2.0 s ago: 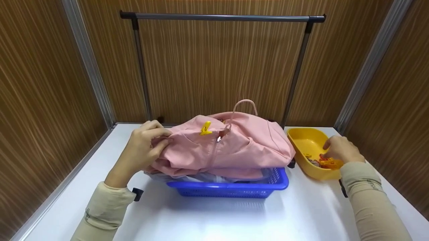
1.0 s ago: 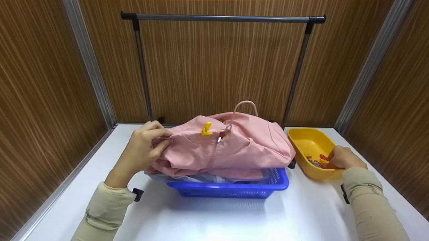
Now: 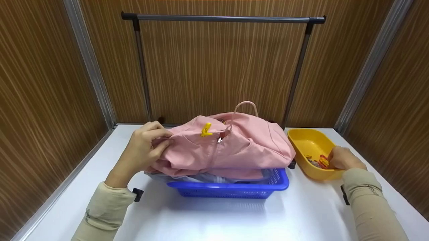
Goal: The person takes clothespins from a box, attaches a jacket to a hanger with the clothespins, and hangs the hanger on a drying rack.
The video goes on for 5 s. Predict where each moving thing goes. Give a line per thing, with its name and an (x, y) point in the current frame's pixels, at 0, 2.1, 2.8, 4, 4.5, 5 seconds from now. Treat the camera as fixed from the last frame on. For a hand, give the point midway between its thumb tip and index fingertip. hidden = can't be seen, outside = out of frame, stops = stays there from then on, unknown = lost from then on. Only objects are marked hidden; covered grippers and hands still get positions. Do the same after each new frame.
yellow clothespin: hidden hidden (321, 146) (310, 137) (304, 132) (297, 131)

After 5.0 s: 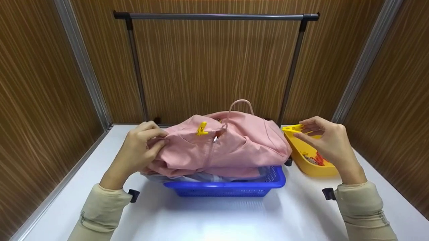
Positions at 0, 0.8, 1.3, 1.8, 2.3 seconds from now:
yellow clothespin: (292, 129) (284, 132) (278, 135) (268, 140) hidden
right hand: (301, 129) (293, 134) (288, 137) (279, 141) unknown

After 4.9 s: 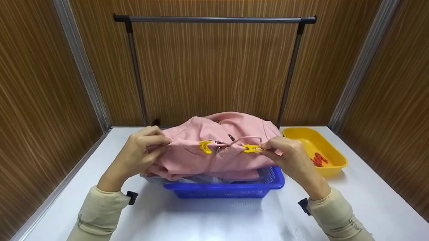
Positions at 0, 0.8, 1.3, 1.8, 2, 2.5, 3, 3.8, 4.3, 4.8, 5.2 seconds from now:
pink jacket on a pink hanger: (214, 148) (214, 148) (214, 147) (214, 147) (214, 147) (215, 145) (213, 142) (211, 140) (210, 140) stops
yellow clothespin: (252, 149) (247, 149) (248, 148) (248, 145) (248, 144) (247, 128) (236, 108) (230, 104) (228, 102) (227, 102) (223, 97)
left hand: (174, 145) (174, 144) (171, 140) (173, 138) (174, 138) (169, 133) (162, 127) (161, 127) (158, 126) (158, 126) (156, 123)
right hand: (266, 152) (258, 154) (257, 150) (258, 145) (258, 145) (262, 138) (261, 141) (256, 156) (254, 162) (251, 168) (248, 167)

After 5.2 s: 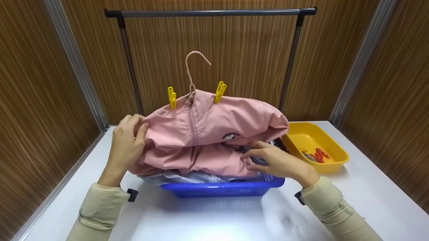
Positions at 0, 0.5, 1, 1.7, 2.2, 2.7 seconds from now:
pink jacket on a pink hanger: (205, 135) (202, 132) (202, 136) (201, 142) (200, 145) hidden
yellow clothespin: (220, 92) (215, 83) (215, 83) (215, 84) (214, 86) hidden
right hand: (248, 163) (245, 160) (246, 171) (237, 193) (239, 201) unknown

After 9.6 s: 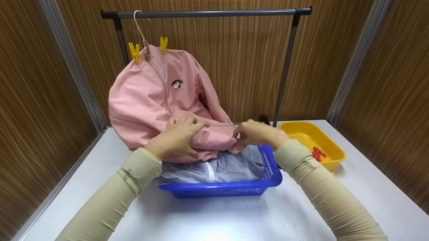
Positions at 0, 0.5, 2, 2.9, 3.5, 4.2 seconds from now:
pink jacket on a pink hanger: (167, 106) (167, 107) (152, 100) (147, 100) stops
left hand: (207, 141) (203, 145) (165, 124) (143, 132) (138, 139) (165, 134)
right hand: (236, 146) (238, 147) (254, 149) (256, 149) (256, 149) (252, 150)

